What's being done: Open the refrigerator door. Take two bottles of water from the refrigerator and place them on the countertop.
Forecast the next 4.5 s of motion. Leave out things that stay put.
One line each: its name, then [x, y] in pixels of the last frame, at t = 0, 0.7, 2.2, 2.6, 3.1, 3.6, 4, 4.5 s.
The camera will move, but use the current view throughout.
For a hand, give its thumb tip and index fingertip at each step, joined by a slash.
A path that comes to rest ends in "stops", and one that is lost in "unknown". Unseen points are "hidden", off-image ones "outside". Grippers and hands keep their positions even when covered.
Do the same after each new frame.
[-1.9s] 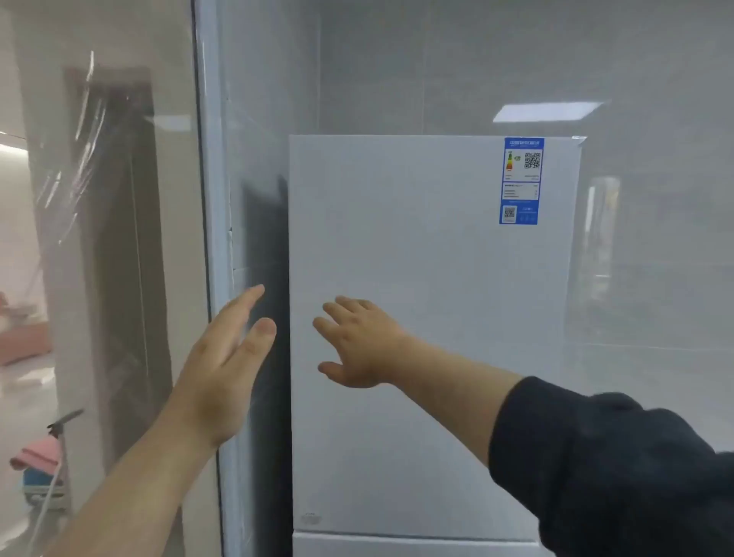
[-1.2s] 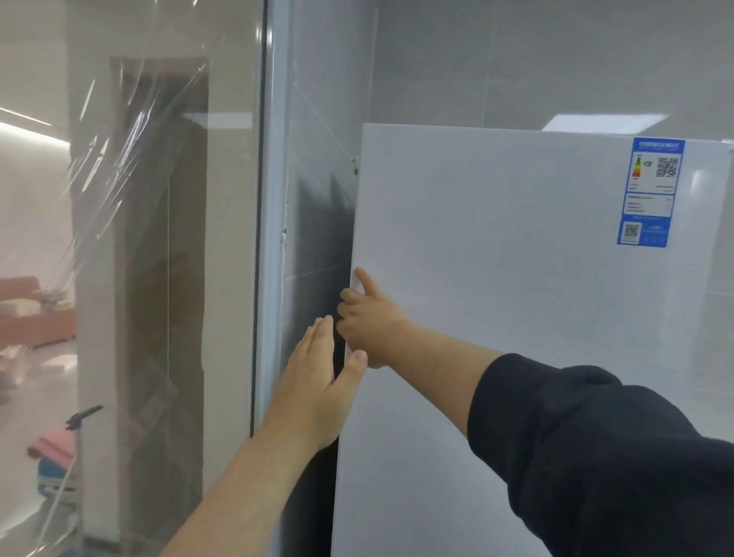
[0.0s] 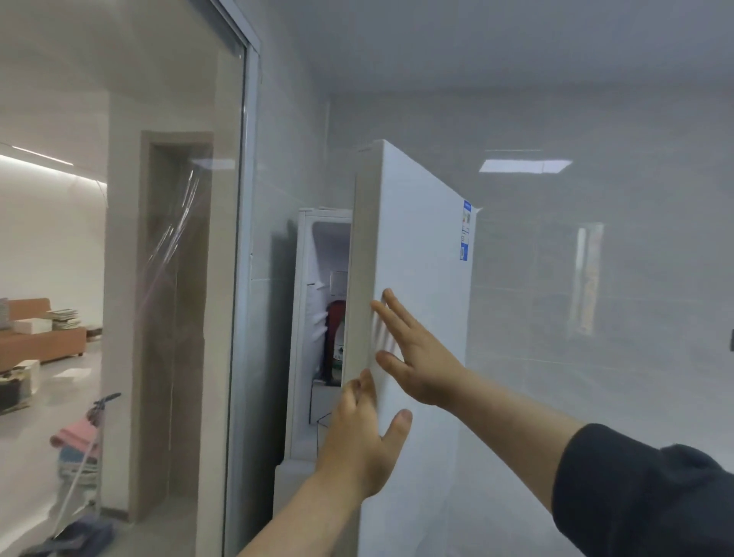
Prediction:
white refrigerator door: [413, 368] [540, 381] [668, 393] stops
green-capped water bottle: hidden [343, 348] [343, 348] [343, 348] [343, 345] [342, 337] [349, 310] [394, 308]
green-capped water bottle: hidden [364, 351] [364, 351] [364, 351] [364, 348] [362, 347] [373, 312] [439, 328]
left hand: [406, 403]/[367, 362] [685, 483]/[645, 411] [318, 306]/[310, 281] [342, 305]/[332, 287] [351, 334]/[345, 338] [353, 332]/[345, 325] [362, 305]/[349, 293] [413, 307]/[415, 285]
right hand: [377, 350]/[374, 297] [620, 370]/[637, 316] [355, 307]/[363, 285] [359, 311]/[373, 297] [357, 331]/[365, 329] [355, 334]/[365, 325] [367, 296]/[381, 283] [429, 298]/[439, 285]

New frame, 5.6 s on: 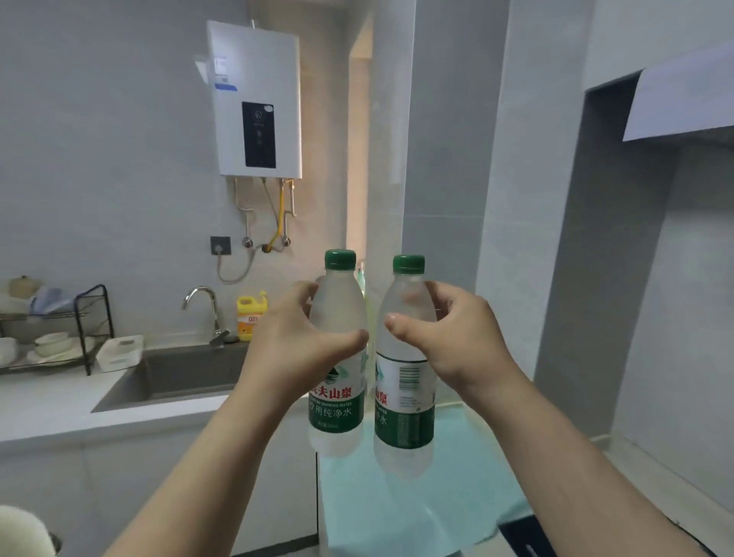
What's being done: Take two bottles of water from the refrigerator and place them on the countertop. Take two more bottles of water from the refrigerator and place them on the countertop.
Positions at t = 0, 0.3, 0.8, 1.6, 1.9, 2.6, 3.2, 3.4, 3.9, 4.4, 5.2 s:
green-capped water bottle: [338, 354] [363, 362] [372, 413] [365, 424] stops
green-capped water bottle: [406, 365] [404, 368] [400, 408] [391, 426] stops
left hand: [367, 335]/[340, 292] [381, 352]/[363, 325] [386, 406]/[370, 390] [380, 421]/[362, 406] [378, 408]/[353, 388] [294, 303]/[244, 249] unknown
right hand: [386, 319]/[395, 295] [388, 342]/[404, 318] [389, 395]/[399, 379] [381, 416]/[392, 398] [386, 399]/[403, 381] [346, 305]/[339, 258] unknown

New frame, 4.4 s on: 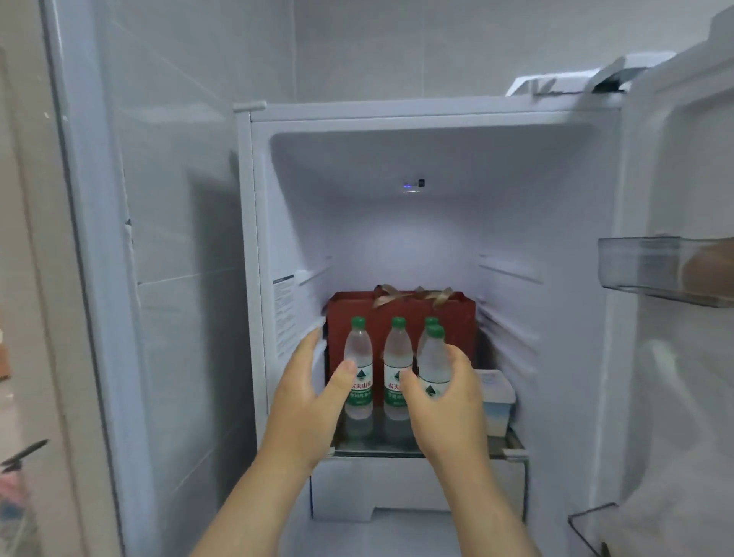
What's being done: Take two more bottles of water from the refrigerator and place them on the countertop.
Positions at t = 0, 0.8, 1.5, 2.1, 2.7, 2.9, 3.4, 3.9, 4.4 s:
green-capped water bottle: [359, 369] [357, 363] [362, 332] hidden hidden hidden hidden hidden hidden
green-capped water bottle: [434, 379] [435, 382] [452, 354] hidden hidden hidden hidden hidden hidden
left hand: [357, 357]/[331, 323] [376, 372]/[353, 360] [383, 346]/[362, 328] unknown
right hand: [402, 368]/[445, 338] [412, 374]/[438, 362] [418, 363]/[444, 351] unknown

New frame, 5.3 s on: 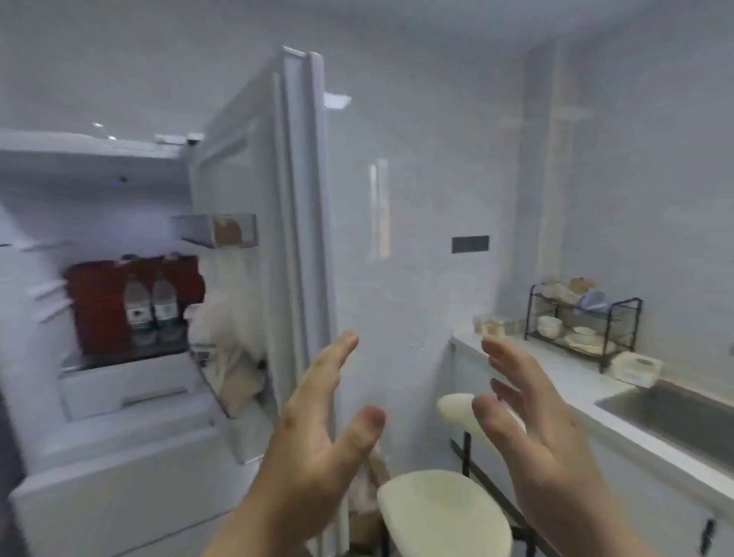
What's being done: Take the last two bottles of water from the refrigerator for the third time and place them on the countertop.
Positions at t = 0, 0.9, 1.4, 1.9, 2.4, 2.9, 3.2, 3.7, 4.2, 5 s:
green-capped water bottle: [139, 310] [139, 310] [139, 310] [132, 314] [124, 315] [105, 259] [108, 244] [168, 277] outside outside
green-capped water bottle: [166, 307] [166, 307] [166, 307] [163, 312] [162, 311] [154, 269] [165, 251] [250, 311] hidden outside
left hand: [383, 424]/[361, 332] outside [59, 279]/[51, 270] [129, 306]/[117, 304] [124, 310]/[114, 304] [100, 259]/[90, 254] [91, 249]/[99, 244] [135, 307]/[167, 268] outside outside
right hand: [485, 406]/[483, 339] [26, 301]/[50, 274] [90, 283]/[115, 270] [128, 295]/[146, 296] [129, 306]/[149, 299] [102, 262]/[130, 253] [98, 248]/[128, 235] [151, 303]/[212, 270] unknown

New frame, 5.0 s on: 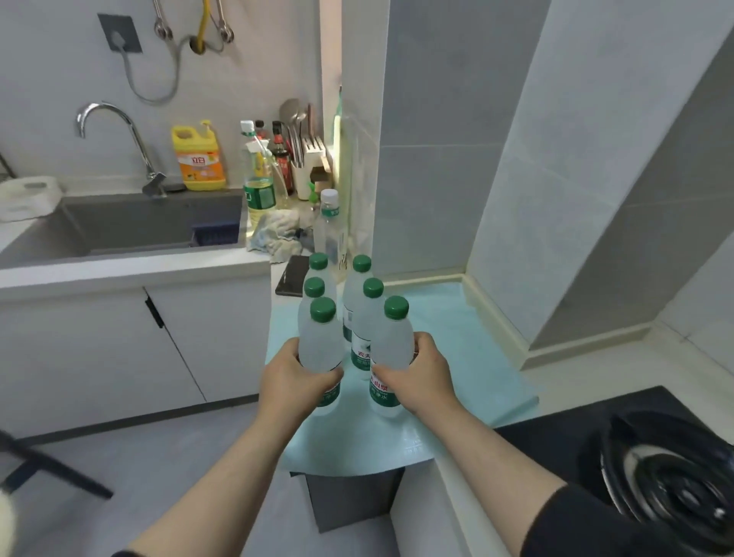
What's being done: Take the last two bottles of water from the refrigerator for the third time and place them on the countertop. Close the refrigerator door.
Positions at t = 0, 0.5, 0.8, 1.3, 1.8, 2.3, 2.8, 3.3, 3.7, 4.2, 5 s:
green-capped water bottle: [391, 356] [380, 358] [380, 358] [373, 371] hidden hidden hidden hidden hidden hidden hidden
left hand: [342, 370]/[320, 351] [341, 369]/[316, 348] [341, 386]/[316, 359] [273, 314]/[225, 266] unknown
right hand: [373, 367]/[398, 343] [363, 371]/[389, 349] [360, 379]/[388, 346] [368, 302]/[402, 262] unknown

